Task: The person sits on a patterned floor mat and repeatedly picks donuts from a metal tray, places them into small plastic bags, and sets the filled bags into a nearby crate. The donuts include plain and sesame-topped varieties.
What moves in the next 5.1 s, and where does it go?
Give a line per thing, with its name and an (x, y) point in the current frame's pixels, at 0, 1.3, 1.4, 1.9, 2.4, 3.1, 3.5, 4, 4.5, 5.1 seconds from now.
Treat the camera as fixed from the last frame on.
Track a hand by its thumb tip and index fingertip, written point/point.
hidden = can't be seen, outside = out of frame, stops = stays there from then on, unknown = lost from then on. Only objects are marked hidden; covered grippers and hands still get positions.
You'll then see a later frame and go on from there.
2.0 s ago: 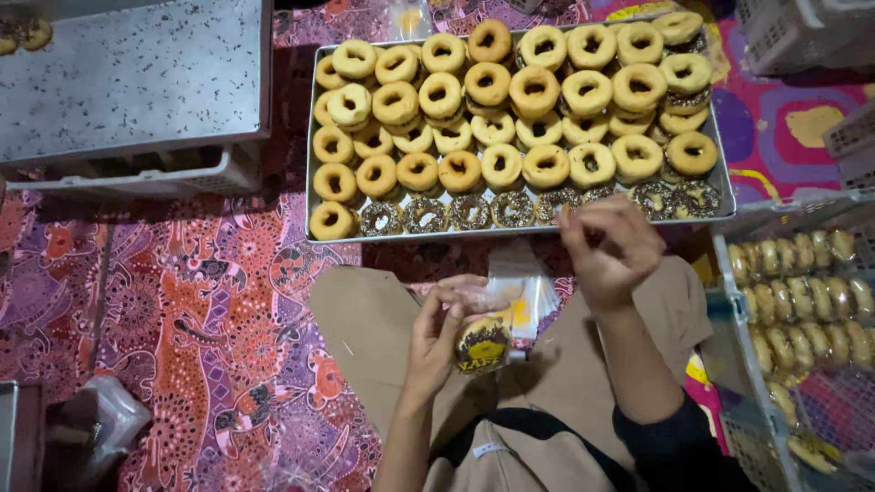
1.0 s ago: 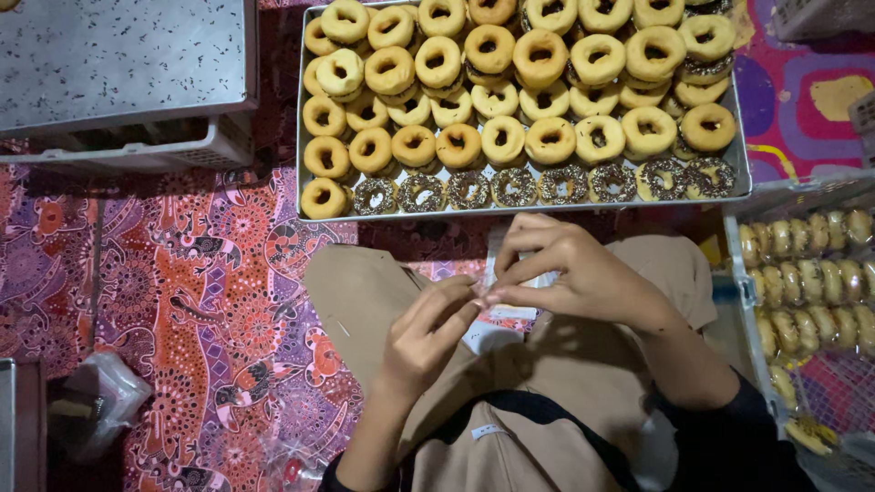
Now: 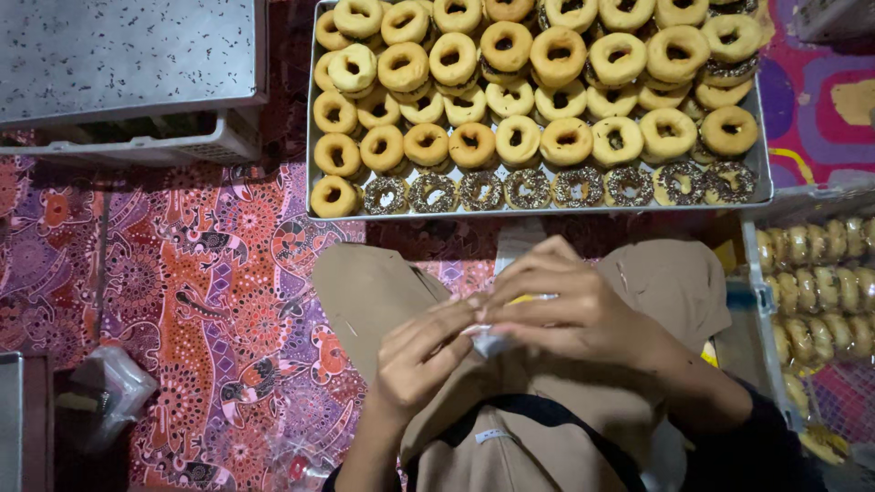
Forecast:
donut in a clear bag: hidden (413, 297) (414, 306) (470, 250) hidden hidden hidden (458, 267) stops
golden donut with chocolate topping: (334, 198) (334, 198) (334, 198) (334, 198) (334, 198) (347, 211) (400, 283) (483, 385) (462, 354) (414, 310)
clear bag with yellow logo: hidden hidden hidden (518, 287) (501, 242) (299, 303) (387, 284) (479, 390) (460, 364) (413, 304)
left hand: (473, 339)/(469, 330) (387, 300)/(386, 309) (389, 309)/(388, 315) (465, 264)/(455, 253) (491, 291)/(477, 258) (286, 312)/(313, 279) (365, 278)/(370, 246) (439, 321)/(463, 320) (474, 365)/(467, 351) (387, 292)/(389, 289)
right hand: (508, 340)/(497, 323) (430, 305)/(431, 311) (453, 306)/(454, 312) (514, 278)/(519, 275) (486, 306)/(487, 267) (359, 238)/(353, 192) (439, 299)/(426, 260) (485, 356)/(469, 344) (509, 381)/(490, 369) (442, 298)/(439, 284)

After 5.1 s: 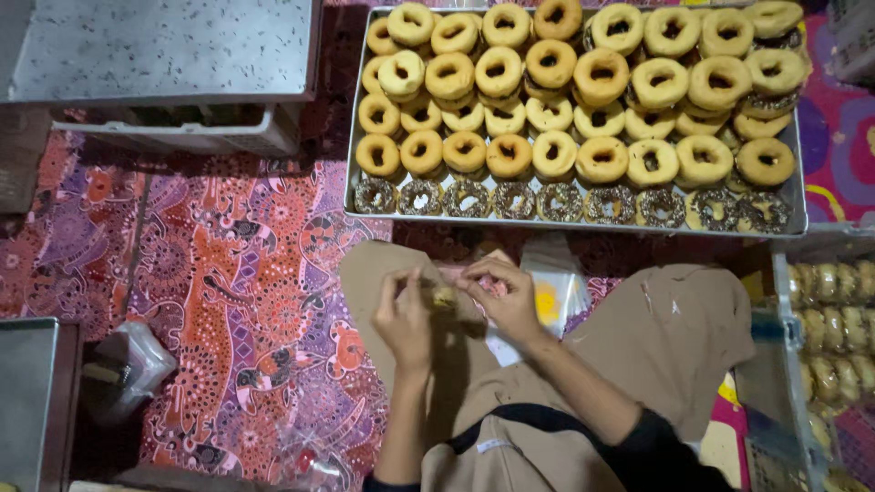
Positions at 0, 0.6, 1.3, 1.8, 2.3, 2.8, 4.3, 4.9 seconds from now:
golden donut with chocolate topping: (443, 297) (482, 253) (482, 253) (482, 253) (482, 253) (482, 253) (482, 253) hidden
browned donut with chocolate topping: (509, 157) (509, 157) (509, 157) (505, 149) (502, 149) (465, 260) (459, 323) (470, 270)
clear bag with yellow logo: (443, 291) (482, 253) (482, 253) (482, 253) (482, 253) (482, 253) (482, 253) hidden
clear bag with yellow logo: hidden (536, 295) (486, 258) (392, 245) (406, 259) (454, 251) (456, 325) (469, 274)
left hand: (415, 279)/(416, 277) (482, 252)/(468, 255) (445, 245)/(453, 227) (365, 236)/(380, 228) (383, 253)/(396, 246) (434, 250)/(437, 212) (422, 262)/(432, 264) (456, 273)/(444, 281)
right hand: (466, 290)/(464, 276) (532, 276)/(543, 272) (496, 337)/(475, 276) (500, 173)/(521, 132) (490, 169)/(513, 138) (499, 298)/(493, 253) (534, 286)/(527, 269) (470, 278)/(483, 287)

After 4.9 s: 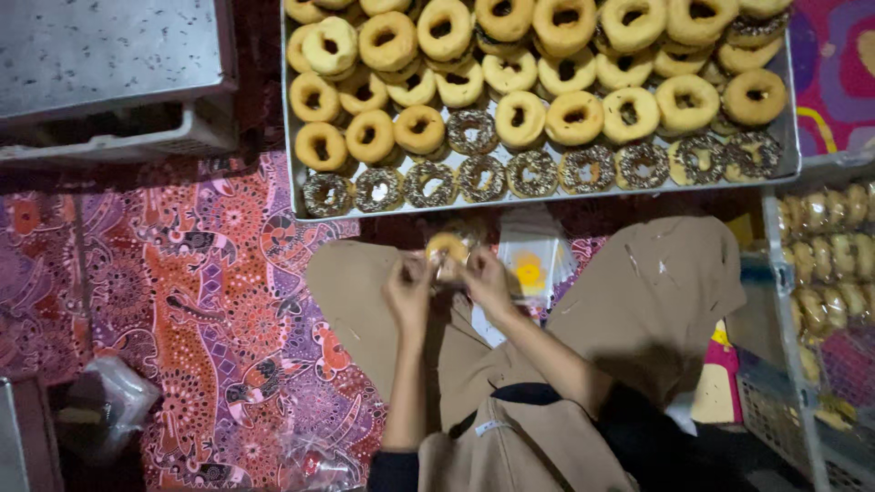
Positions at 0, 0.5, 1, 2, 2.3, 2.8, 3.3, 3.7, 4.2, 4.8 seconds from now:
browned donut with chocolate topping: (447, 253) (500, 243) outside hidden hidden hidden hidden hidden hidden hidden
pale donut with chocolate topping: (520, 119) (520, 119) (520, 119) (520, 119) (520, 119) (520, 119) (515, 127) (486, 285) (500, 287) (516, 306)
clear bag with yellow logo: (447, 257) (495, 244) outside hidden hidden hidden hidden hidden hidden hidden
clear bag with yellow logo: hidden hidden hidden hidden (526, 274) (591, 242) (378, 254) (422, 248) (492, 299) (519, 317)
left hand: (432, 259)/(421, 269) (472, 228)/(489, 239) (553, 306)/(560, 277) (481, 296)/(487, 291) (463, 308)/(469, 301) (575, 305)/(569, 269) (349, 253)/(366, 243) (395, 251)/(416, 233) (456, 283)/(422, 250) (510, 341)/(508, 333)
right hand: (449, 261)/(463, 268) (476, 260)/(501, 219) (867, 348)/outside (651, 262)/(657, 252) (528, 262)/(535, 252) (546, 290)/(552, 258) (522, 139)/(510, 110) (504, 307)/(516, 268) (513, 323)/(507, 304) (541, 341)/(528, 305)

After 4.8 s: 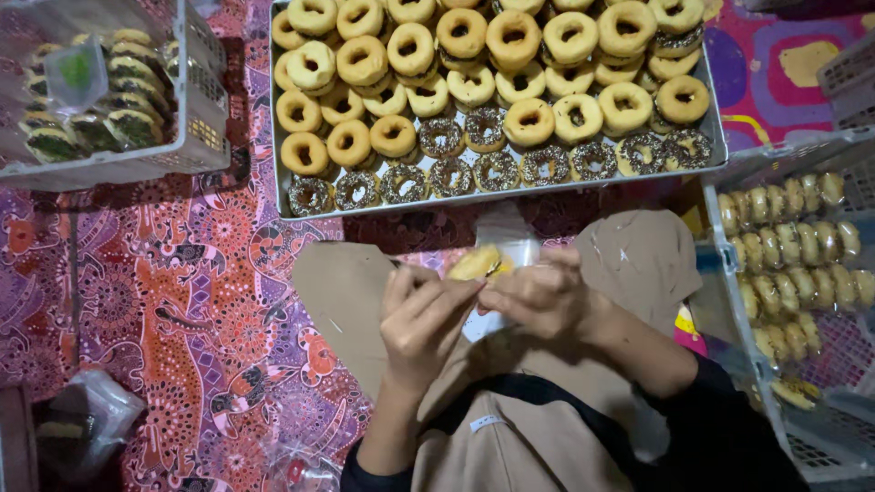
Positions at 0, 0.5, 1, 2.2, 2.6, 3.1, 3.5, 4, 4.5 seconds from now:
pale donut with chocolate topping: (476, 265) (423, 285) (415, 266) (444, 241) stops
golden donut with chocolate topping: (529, 123) (529, 123) (529, 123) (529, 123) (529, 123) (529, 123) (529, 123) (534, 128) (469, 279)
clear bag with yellow logo: (476, 269) (423, 281) (415, 266) (444, 241) stops
clear bag with yellow logo: hidden hidden hidden (506, 266) (514, 272) (513, 274) (507, 249) (388, 271) (418, 260)
left hand: (470, 292)/(465, 280) (391, 251)/(392, 250) (397, 263)/(392, 272) (472, 237)/(489, 239) (475, 251)/(497, 250) (500, 281)/(506, 281) (467, 271)/(455, 236) (354, 263)/(365, 256) (385, 255)/(396, 231)
right hand: (505, 305)/(491, 273) (438, 256)/(433, 248) (520, 255)/(526, 249) (555, 270)/(547, 254) (528, 266)/(541, 248) (517, 311)/(502, 290) (493, 311)/(482, 273) (534, 145)/(537, 102) (493, 306)/(498, 271)

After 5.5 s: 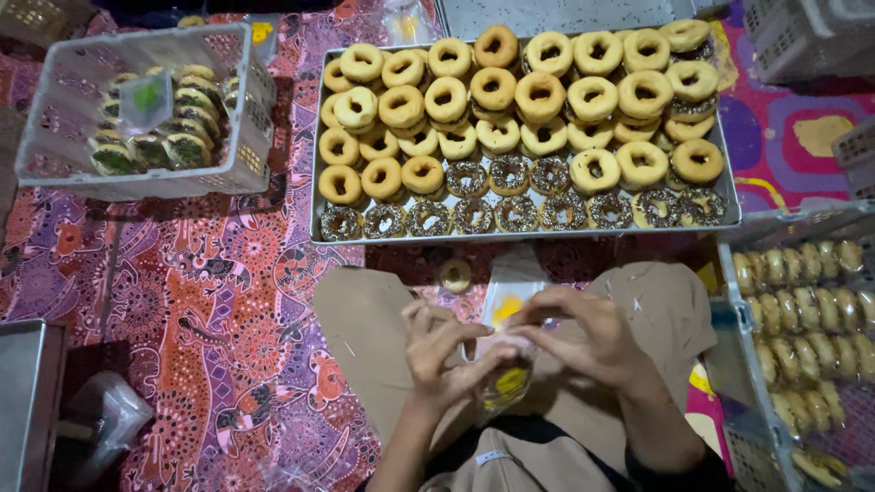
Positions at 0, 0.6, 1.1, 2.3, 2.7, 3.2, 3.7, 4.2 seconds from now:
golden donut with chocolate topping: (506, 379) (499, 333) (451, 352) (458, 276) stops
pale speckled donut with chocolate topping: (595, 171) (595, 171) (595, 171) (595, 171) (605, 179) (493, 316) (482, 283) (513, 337)
clear bag with yellow logo: (509, 379) (500, 337) (452, 346) (458, 276) stops
clear bag with yellow logo: hidden hidden hidden (555, 283) (451, 300) (444, 292) (473, 293) (508, 343)
left hand: (502, 348)/(485, 328) (481, 374)/(481, 348) (415, 295)/(416, 298) (554, 316)/(556, 308) (430, 279)/(443, 277) (424, 283)/(436, 261) (441, 306)/(425, 279) (500, 373)/(490, 362)
right hand: (520, 333)/(522, 301) (515, 380)/(504, 359) (482, 328)/(472, 307) (544, 316)/(550, 294) (568, 217)/(600, 203) (500, 338)/(509, 295) (492, 326)/(488, 315) (522, 368)/(513, 355)

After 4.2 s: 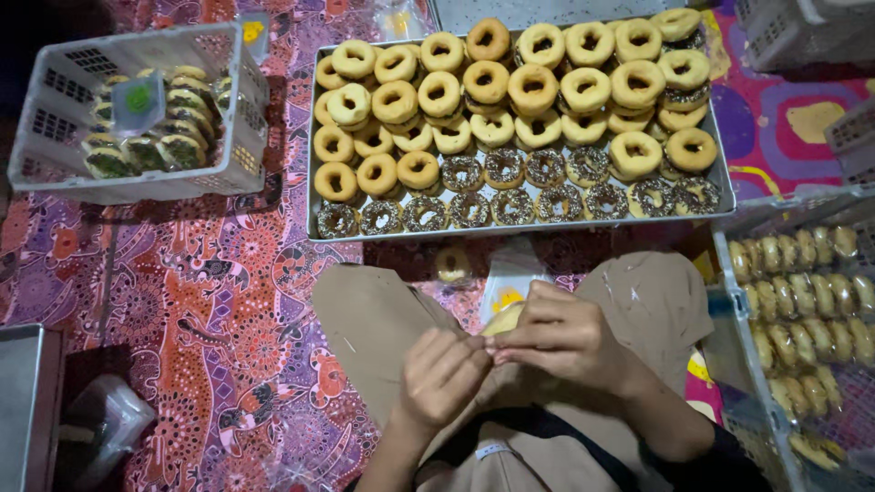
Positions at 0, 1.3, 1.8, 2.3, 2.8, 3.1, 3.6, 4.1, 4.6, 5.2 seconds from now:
pale speckled donut with chocolate topping: (505, 321) (388, 326) (448, 261) (461, 279) (843, 315) outside hidden hidden hidden hidden
clear bag with yellow logo: (500, 327) (390, 331) (448, 262) (460, 280) (839, 316) outside hidden hidden hidden hidden
left hand: (493, 357)/(483, 347) (366, 330)/(365, 339) (441, 263)/(408, 261) (448, 265)/(458, 270) (470, 316)/(500, 299) (452, 286)/(457, 284) (465, 304)/(471, 299) (524, 326)/(518, 283) (516, 285)/(510, 273) (466, 254)/(473, 235)
right hand: (515, 351)/(506, 339) (431, 328)/(430, 329) (526, 267)/(530, 266) (446, 284)/(469, 265) (784, 336)/(832, 319) (845, 369)/outside (845, 345)/outside (555, 288)/(555, 279) (567, 284)/(559, 276) (604, 374)/(563, 320)

